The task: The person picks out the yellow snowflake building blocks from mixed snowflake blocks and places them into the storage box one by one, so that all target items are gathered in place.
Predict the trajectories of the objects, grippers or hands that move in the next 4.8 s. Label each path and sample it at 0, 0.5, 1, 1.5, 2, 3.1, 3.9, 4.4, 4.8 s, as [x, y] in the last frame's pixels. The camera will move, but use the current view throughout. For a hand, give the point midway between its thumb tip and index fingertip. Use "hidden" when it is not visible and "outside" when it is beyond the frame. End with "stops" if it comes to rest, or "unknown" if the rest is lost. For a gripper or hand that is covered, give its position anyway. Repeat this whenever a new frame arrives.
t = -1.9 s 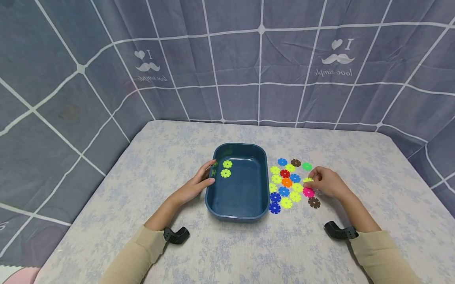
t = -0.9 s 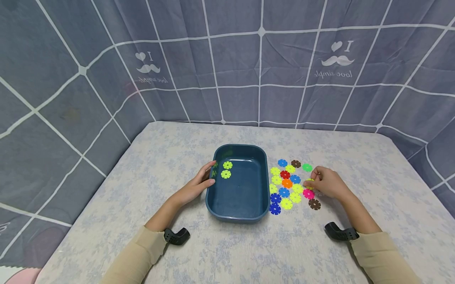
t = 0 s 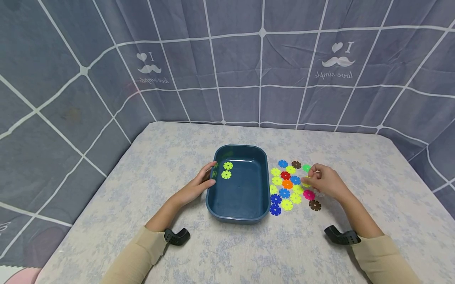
yellow snowflake block: [306, 180] [299, 179] [289, 178] [277, 177] [266, 176] [237, 181] [227, 183] stops
right hand: [304, 180] [297, 180] [288, 178] [276, 175] [264, 175] [235, 179] [226, 181] stops

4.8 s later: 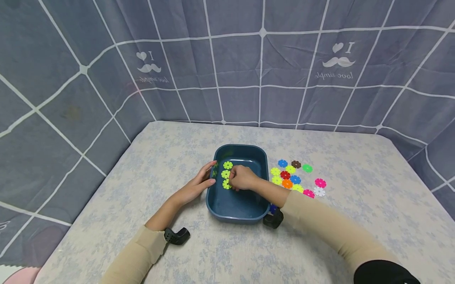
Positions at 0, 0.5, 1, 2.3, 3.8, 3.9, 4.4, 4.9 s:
right hand: [228, 183] [228, 184] [226, 183] [232, 174] [282, 156] [284, 156] [291, 161] [293, 164]

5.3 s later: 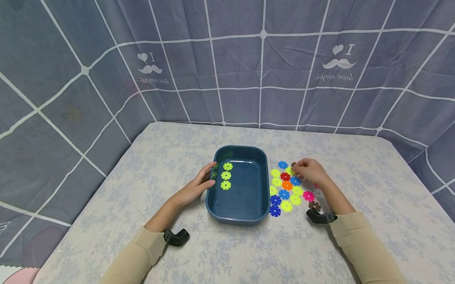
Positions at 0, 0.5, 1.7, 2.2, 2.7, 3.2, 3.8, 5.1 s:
yellow snowflake block: [290, 170] [290, 170] [291, 170] [291, 170] [292, 172] [291, 170] [286, 169] [264, 171]
right hand: [291, 169] [288, 170] [289, 172] [291, 172] [293, 171] [292, 168] [286, 168] [264, 168]

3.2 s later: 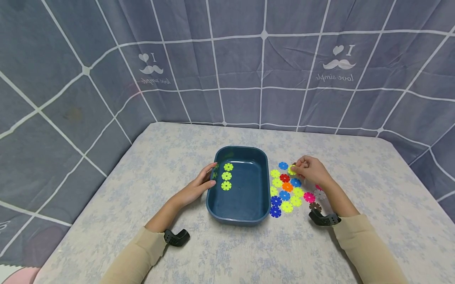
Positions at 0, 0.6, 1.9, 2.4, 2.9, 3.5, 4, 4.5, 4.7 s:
yellow snowflake block: [292, 170] [287, 169] [265, 171] [254, 174] [245, 176] [234, 182] [227, 190] [227, 194] [226, 196]
right hand: [292, 169] [287, 168] [265, 169] [253, 172] [244, 174] [232, 181] [225, 187] [223, 192] [223, 195]

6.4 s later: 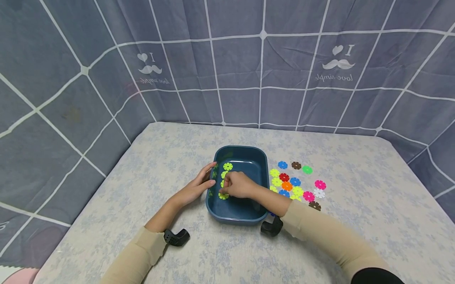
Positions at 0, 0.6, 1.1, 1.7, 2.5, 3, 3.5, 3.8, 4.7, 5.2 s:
right hand: [220, 192] [223, 187] [232, 184] [249, 178] [274, 178] [285, 181] [295, 185] [296, 186] [296, 193] [296, 193]

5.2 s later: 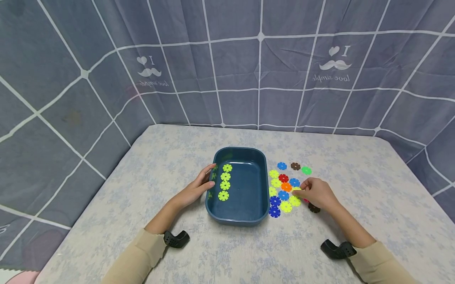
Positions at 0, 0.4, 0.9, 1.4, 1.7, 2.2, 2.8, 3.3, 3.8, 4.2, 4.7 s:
yellow snowflake block: [296, 192] [297, 191] [296, 191] [295, 190] [294, 189] [288, 191] [279, 188] [267, 188] [255, 191] [246, 191] [235, 193]
right hand: [296, 193] [296, 193] [294, 193] [294, 190] [292, 190] [287, 192] [278, 189] [266, 189] [253, 191] [245, 191] [233, 194]

